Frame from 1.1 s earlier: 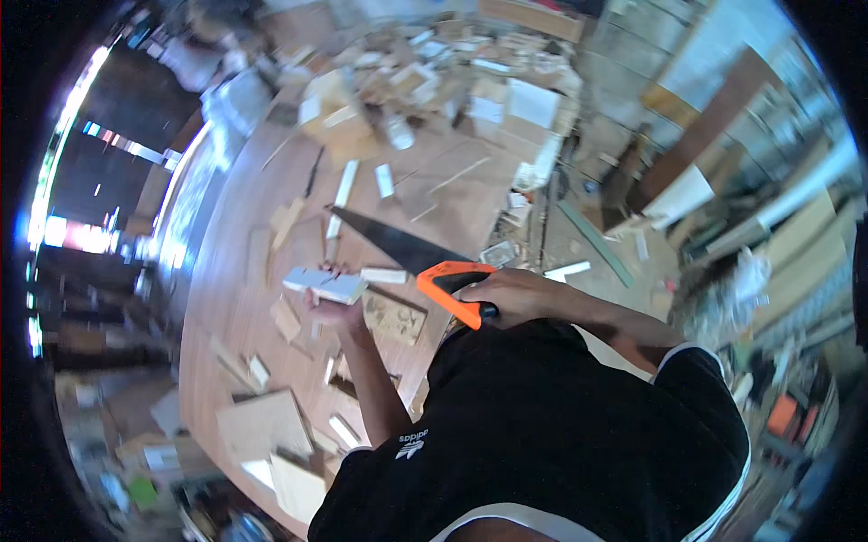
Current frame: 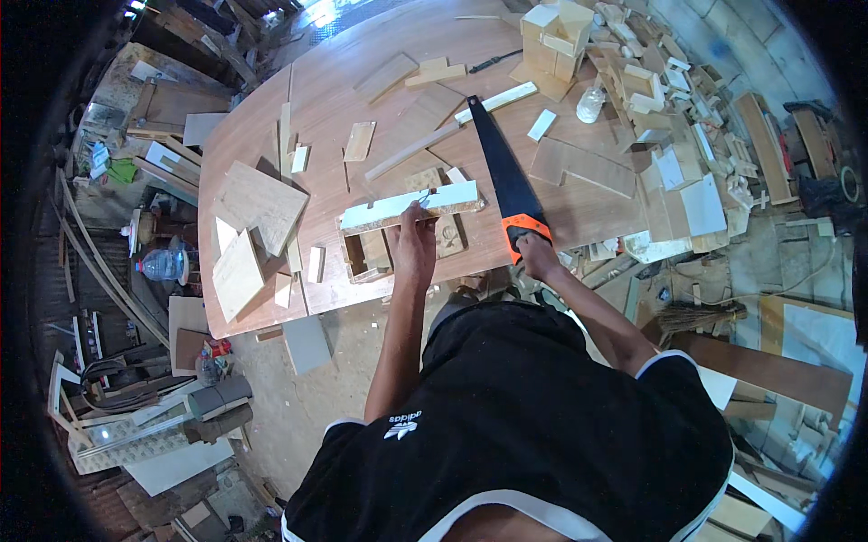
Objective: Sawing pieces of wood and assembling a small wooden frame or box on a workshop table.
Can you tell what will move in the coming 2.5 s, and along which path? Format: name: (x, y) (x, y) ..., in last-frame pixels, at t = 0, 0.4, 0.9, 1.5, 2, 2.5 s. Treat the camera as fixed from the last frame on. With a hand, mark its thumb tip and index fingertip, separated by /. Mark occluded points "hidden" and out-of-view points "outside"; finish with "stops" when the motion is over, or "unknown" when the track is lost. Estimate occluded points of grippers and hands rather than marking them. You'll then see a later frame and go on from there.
notched wooden strip with white face: (410, 207) (408, 214) (386, 229) (305, 256) (308, 236) (372, 225)
wooden sanding block with reddish sandpaper: (439, 221) (439, 221) (439, 221) (434, 211) (363, 249) (340, 266)
left hand: (408, 205)/(416, 207) (412, 212)/(417, 203) (383, 223)/(389, 222) (290, 253)/(307, 259) (300, 226)/(313, 234) (361, 207)/(382, 210)
right hand: (519, 256)/(518, 242) (479, 215)/(481, 198) (496, 235)/(491, 227) (430, 236)/(463, 204) (414, 260)/(390, 248) (394, 299)/(396, 254)

